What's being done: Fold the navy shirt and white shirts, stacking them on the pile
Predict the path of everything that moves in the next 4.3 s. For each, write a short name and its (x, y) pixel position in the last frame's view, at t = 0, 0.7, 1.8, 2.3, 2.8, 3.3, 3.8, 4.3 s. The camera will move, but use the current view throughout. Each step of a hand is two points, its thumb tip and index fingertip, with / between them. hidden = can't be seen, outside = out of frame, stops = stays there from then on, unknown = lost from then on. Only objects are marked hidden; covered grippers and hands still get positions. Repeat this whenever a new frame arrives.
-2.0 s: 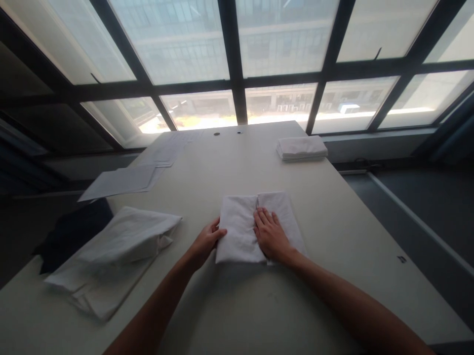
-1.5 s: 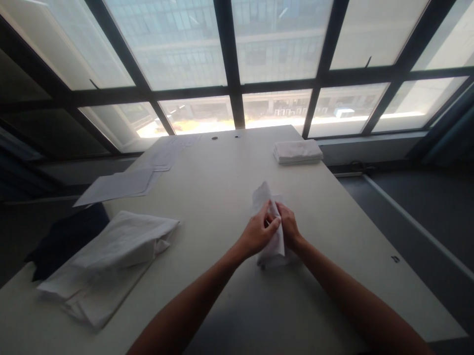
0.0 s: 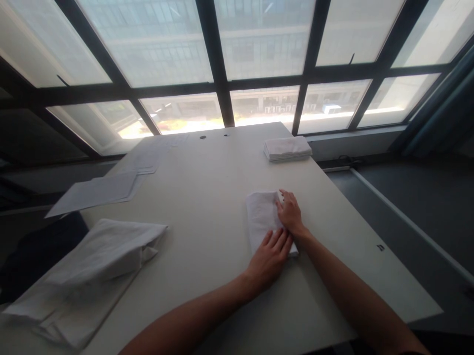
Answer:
white shirt: (268, 221) (254, 217) (253, 219) (247, 221) (252, 220) (251, 221) (253, 219) (256, 216)
left hand: (287, 256)/(294, 237) (248, 222)/(252, 207) (238, 225)/(243, 214) (235, 219)/(228, 207) (210, 224)/(212, 216) (228, 238)/(220, 221) (222, 231)/(216, 216) (228, 234)/(229, 219)
right hand: (279, 201)/(279, 192) (256, 201)/(247, 192) (271, 202)/(270, 189) (254, 209)/(255, 196) (286, 193)/(282, 190) (273, 212)/(276, 205) (271, 218)/(269, 206) (276, 215)/(274, 205)

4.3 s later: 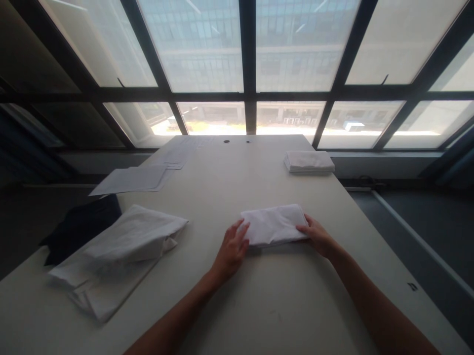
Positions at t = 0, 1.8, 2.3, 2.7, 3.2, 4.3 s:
white shirt: (275, 224) (307, 153) (308, 157) (311, 155) (310, 159) (310, 159)
left hand: (245, 237)/(247, 222) (247, 243)/(256, 231) (247, 242)/(257, 230) (246, 242)/(256, 231) (247, 244)/(257, 232) (256, 252)/(260, 236)
right hand: (295, 226)/(293, 215) (319, 151)/(321, 148) (323, 156)/(329, 154) (292, 162)/(294, 152) (307, 162)/(312, 158) (274, 216)/(275, 207)

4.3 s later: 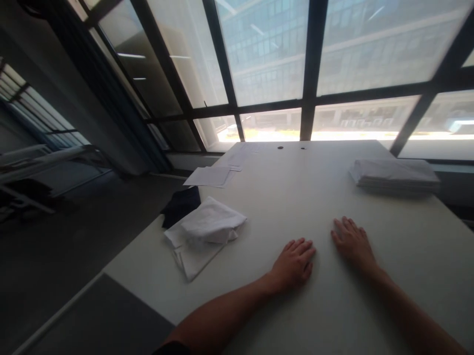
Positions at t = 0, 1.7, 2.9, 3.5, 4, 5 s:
white shirt: (204, 233) (207, 230) (233, 231) (264, 225) (265, 225) (293, 225)
left hand: (314, 267)/(319, 251) (206, 233)/(193, 230) (242, 214)/(244, 205) (282, 228)/(280, 217) (293, 246)/(297, 229) (302, 269)/(314, 257)
right hand: (335, 231)/(336, 221) (335, 231)/(335, 222) (335, 231)/(334, 221) (330, 226)/(324, 216) (297, 248)/(298, 223) (359, 239)/(354, 229)

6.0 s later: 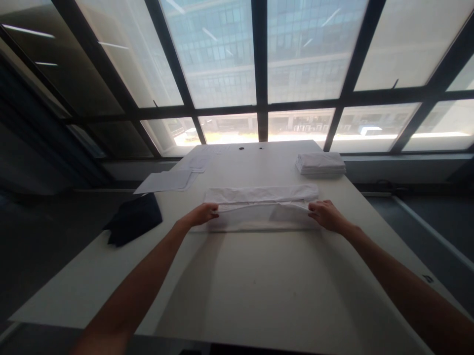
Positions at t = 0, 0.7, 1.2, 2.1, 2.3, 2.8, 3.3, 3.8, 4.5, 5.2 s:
white shirt: (262, 209) (263, 225) (265, 234) (266, 247) (266, 243) (263, 241) (262, 240) (262, 239) (265, 240) (261, 242)
left hand: (218, 216)/(214, 216) (226, 231)/(229, 229) (237, 237)/(240, 223) (221, 216)/(224, 212) (218, 201)/(219, 194) (242, 208)/(243, 200) (248, 218)/(247, 203) (248, 214)/(248, 204) (247, 214)/(247, 205) (237, 201)/(239, 206)
right hand: (310, 214)/(311, 215) (312, 225)/(308, 224) (301, 240)/(298, 225) (320, 190)/(312, 192) (317, 181)/(309, 179) (297, 207)/(291, 205) (292, 214)/(290, 209) (269, 240)/(263, 244) (281, 155)/(282, 147) (300, 223)/(295, 223)

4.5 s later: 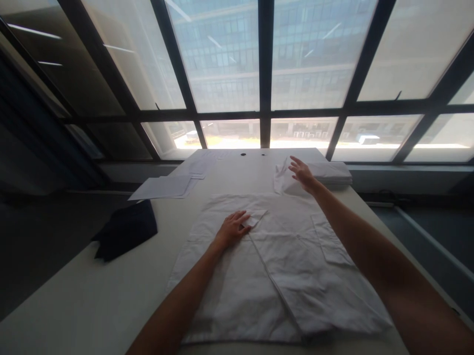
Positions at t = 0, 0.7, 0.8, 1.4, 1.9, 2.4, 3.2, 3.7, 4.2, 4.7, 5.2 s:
white shirt: (270, 256) (266, 261) (268, 262) (267, 269) (266, 261) (265, 258) (265, 258) (265, 258) (275, 257) stops
left hand: (251, 226)/(250, 216) (241, 213)/(242, 217) (237, 216)/(239, 224) (241, 283)/(239, 289) (245, 248)/(246, 246) (245, 247)/(245, 245) (246, 250)/(247, 248) (246, 251)/(247, 248) (231, 217)/(230, 216) (241, 199)/(237, 198) (258, 196)/(255, 188)
right hand: (289, 165)/(289, 156) (309, 240)/(303, 240) (316, 246)/(309, 244) (353, 276)/(326, 259) (349, 243)/(341, 234) (310, 237)/(299, 222) (329, 222)/(334, 212) (324, 224)/(328, 213) stops

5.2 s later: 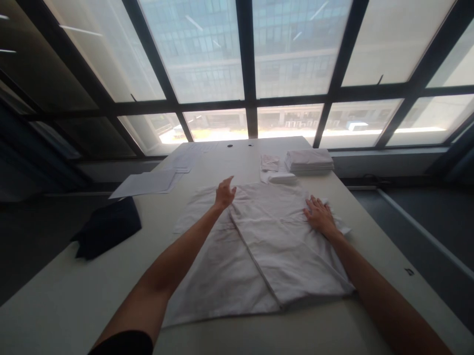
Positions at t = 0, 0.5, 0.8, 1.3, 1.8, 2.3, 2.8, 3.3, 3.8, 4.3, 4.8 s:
white shirt: (256, 242) (249, 245) stops
left hand: (241, 187)/(238, 180) (309, 287)/(312, 257) (311, 302)/(322, 279) (310, 310)/(325, 296) (288, 249)/(294, 235) (287, 246)/(292, 232) (284, 243)/(291, 230) (285, 246)/(292, 231) (259, 216)/(262, 206) (249, 203)/(244, 194) (273, 228)/(272, 213)

